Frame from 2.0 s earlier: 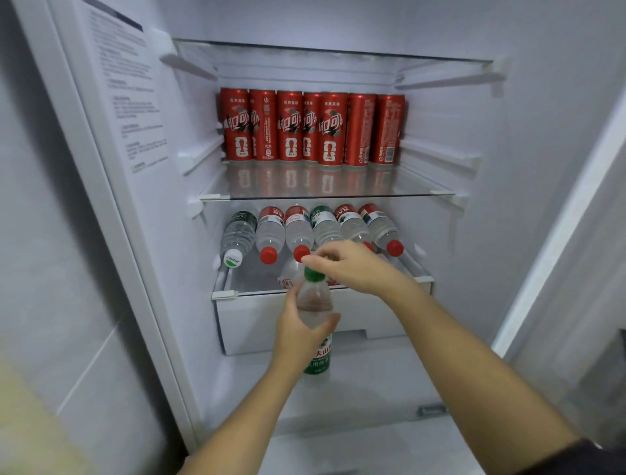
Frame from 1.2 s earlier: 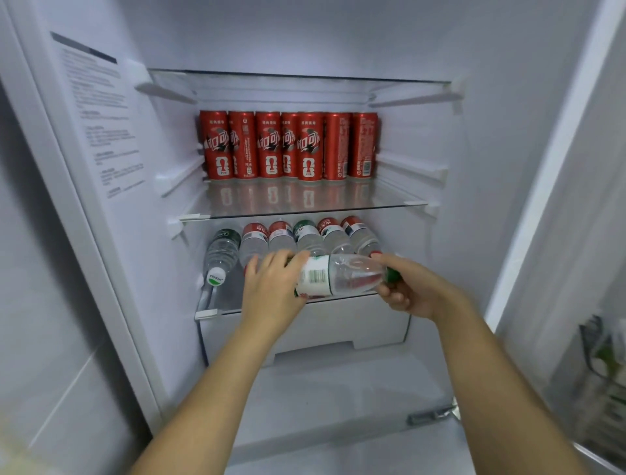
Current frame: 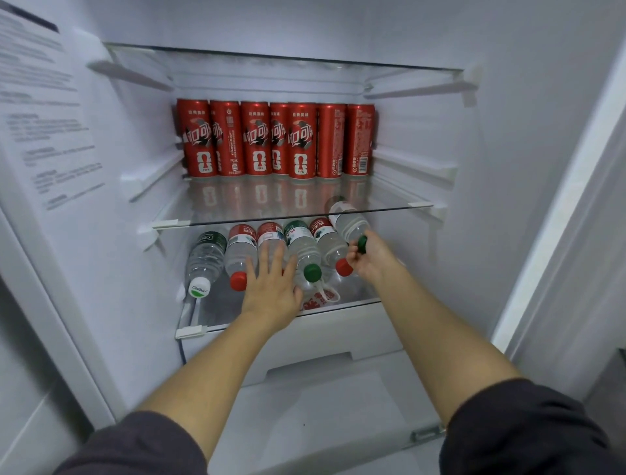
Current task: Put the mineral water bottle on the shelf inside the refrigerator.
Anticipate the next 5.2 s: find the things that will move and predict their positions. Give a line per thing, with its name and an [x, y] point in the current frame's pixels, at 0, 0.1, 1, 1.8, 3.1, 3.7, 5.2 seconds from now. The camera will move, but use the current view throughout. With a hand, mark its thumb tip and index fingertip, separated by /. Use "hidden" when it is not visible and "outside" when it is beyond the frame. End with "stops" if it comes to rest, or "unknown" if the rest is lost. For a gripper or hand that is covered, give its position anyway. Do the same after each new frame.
left hand: [297, 280]/[292, 247] [300, 279]/[299, 243] [344, 266]/[326, 236] [325, 276]/[298, 250] unknown
right hand: [359, 230]/[351, 238] [358, 229]/[350, 236] [358, 242]/[366, 219] [370, 288]/[384, 261] unknown

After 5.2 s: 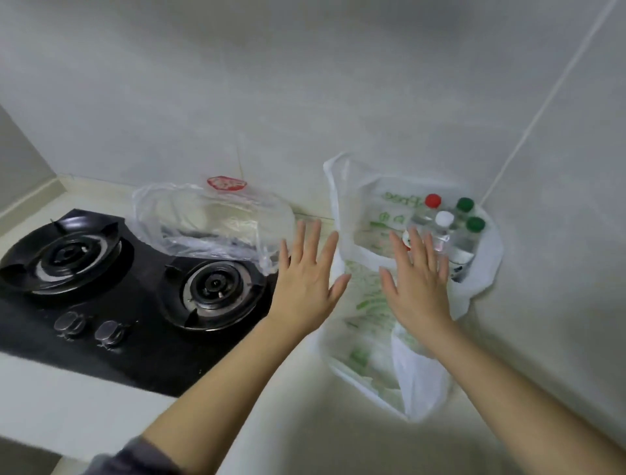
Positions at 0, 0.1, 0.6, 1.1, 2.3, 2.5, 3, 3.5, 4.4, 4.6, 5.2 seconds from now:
red-capped water bottle: [419, 227] [419, 227] [416, 233] [417, 232] [386, 128] [305, 185] [202, 422] [194, 474] [194, 439] [193, 436] [181, 412]
green-capped water bottle: [462, 252] [462, 252] [456, 253] [455, 255] [465, 125] [393, 186] [283, 383] [274, 415] [281, 381] [282, 374] [270, 357]
left hand: [347, 272]/[330, 236] [371, 250]/[357, 215] [430, 210]/[439, 193] [437, 205]/[434, 200] [406, 37]/[390, 36] [318, 96]/[306, 91] [208, 350]/[197, 345] [191, 412]/[179, 410] [229, 458]/[174, 428] [228, 443]/[187, 421] [221, 420]/[188, 401]
right hand: [384, 267]/[394, 233] [409, 249]/[421, 218] [462, 225]/[465, 214] [464, 220]/[471, 217] [459, 32]/[492, 49] [378, 97]/[409, 110] [268, 310]/[282, 311] [257, 354]/[269, 350] [280, 417]/[295, 358] [282, 414]/[284, 373] [258, 396]/[270, 357]

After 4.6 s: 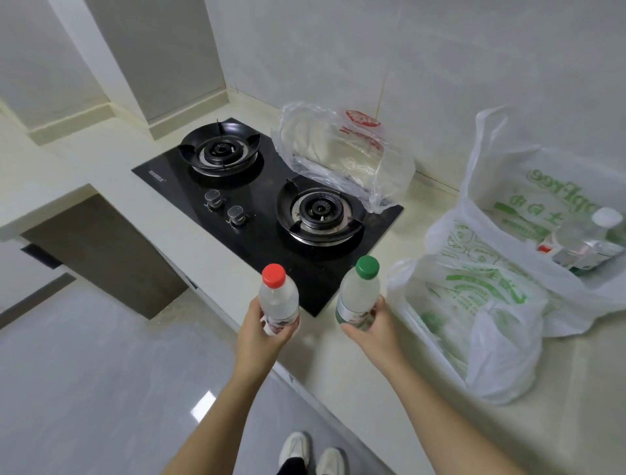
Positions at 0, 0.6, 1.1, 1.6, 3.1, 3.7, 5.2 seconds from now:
red-capped water bottle: [279, 303] [279, 279] [264, 106] [193, 99] hidden hidden hidden
green-capped water bottle: [358, 295] [359, 272] [408, 105] [344, 88] hidden hidden hidden
left hand: [300, 323]/[277, 292] [303, 302]/[285, 275] [304, 177]/[277, 119] [246, 174]/[204, 107] unknown
right hand: [344, 329]/[357, 299] [333, 302]/[354, 276] [351, 180]/[397, 131] [291, 175]/[338, 116] unknown

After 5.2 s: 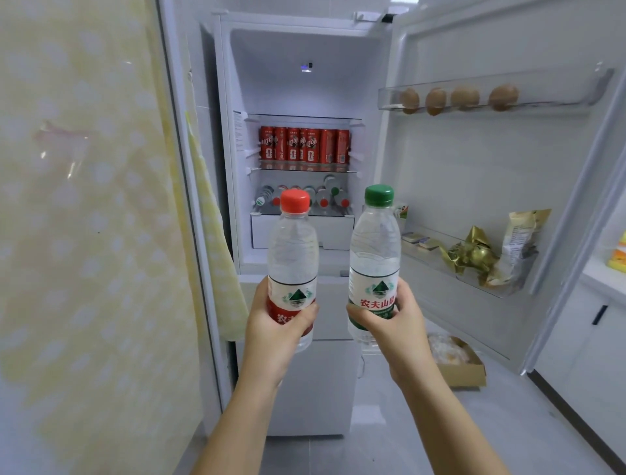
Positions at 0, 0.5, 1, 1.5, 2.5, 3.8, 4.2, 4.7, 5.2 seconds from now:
red-capped water bottle: [292, 271] [286, 226] [286, 220] [284, 218] [288, 228] stops
green-capped water bottle: [374, 266] [340, 225] [327, 219] [318, 213] [311, 223] [310, 204] [312, 181] [314, 194] [312, 202]
left hand: [317, 305]/[292, 278] [300, 250]/[286, 230] [297, 239]/[286, 224] [294, 231]/[283, 221] [294, 239]/[284, 230] [291, 202]/[291, 200] stops
right hand: [347, 309]/[370, 274] [322, 256]/[338, 235] [313, 241]/[327, 227] [309, 232]/[319, 220] [301, 241]/[312, 231] [312, 186]/[317, 190] [320, 166]/[324, 171] [320, 193]/[327, 191] [319, 212]/[320, 215]

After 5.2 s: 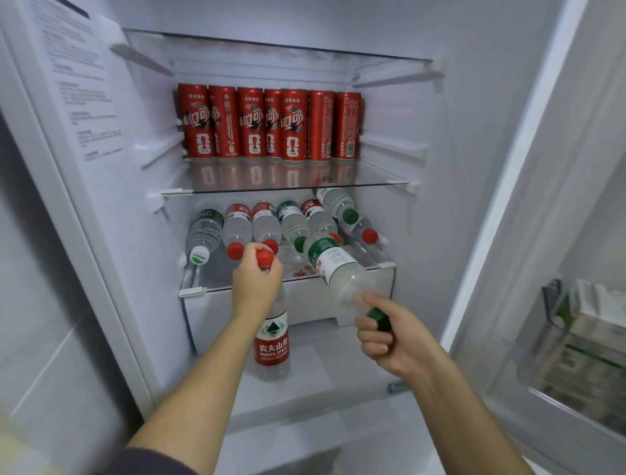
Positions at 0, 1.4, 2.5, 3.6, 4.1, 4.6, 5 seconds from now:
red-capped water bottle: [271, 321] [271, 320] [268, 358] [273, 209] [279, 196] stops
green-capped water bottle: [341, 274] [306, 198] stops
left hand: [274, 259]/[272, 253] [276, 257]/[273, 256] [265, 369]/[228, 354] [282, 221]/[256, 212] [300, 216]/[269, 200] [301, 232]/[281, 191] [300, 225]/[279, 190]
right hand: [357, 295]/[365, 305] [302, 208]/[302, 218] [342, 293]/[333, 256] [342, 285]/[331, 262] [341, 284]/[329, 256] [342, 288]/[331, 260] [343, 276]/[334, 256]

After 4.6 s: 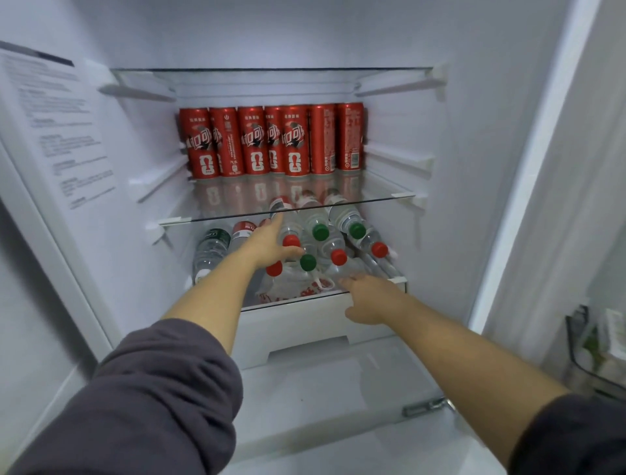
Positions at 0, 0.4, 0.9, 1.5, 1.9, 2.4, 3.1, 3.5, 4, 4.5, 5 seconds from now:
left hand: [305, 251]/[284, 209] [305, 243]/[282, 208] [321, 265]/[322, 225] [321, 267]/[312, 228] [335, 325]/[301, 285] outside/[379, 446] outside unknown
right hand: [350, 308]/[338, 277] [350, 295]/[341, 273] [329, 253]/[344, 218] [340, 257]/[355, 224] [355, 319]/[369, 277] outside/[457, 458] outside unknown

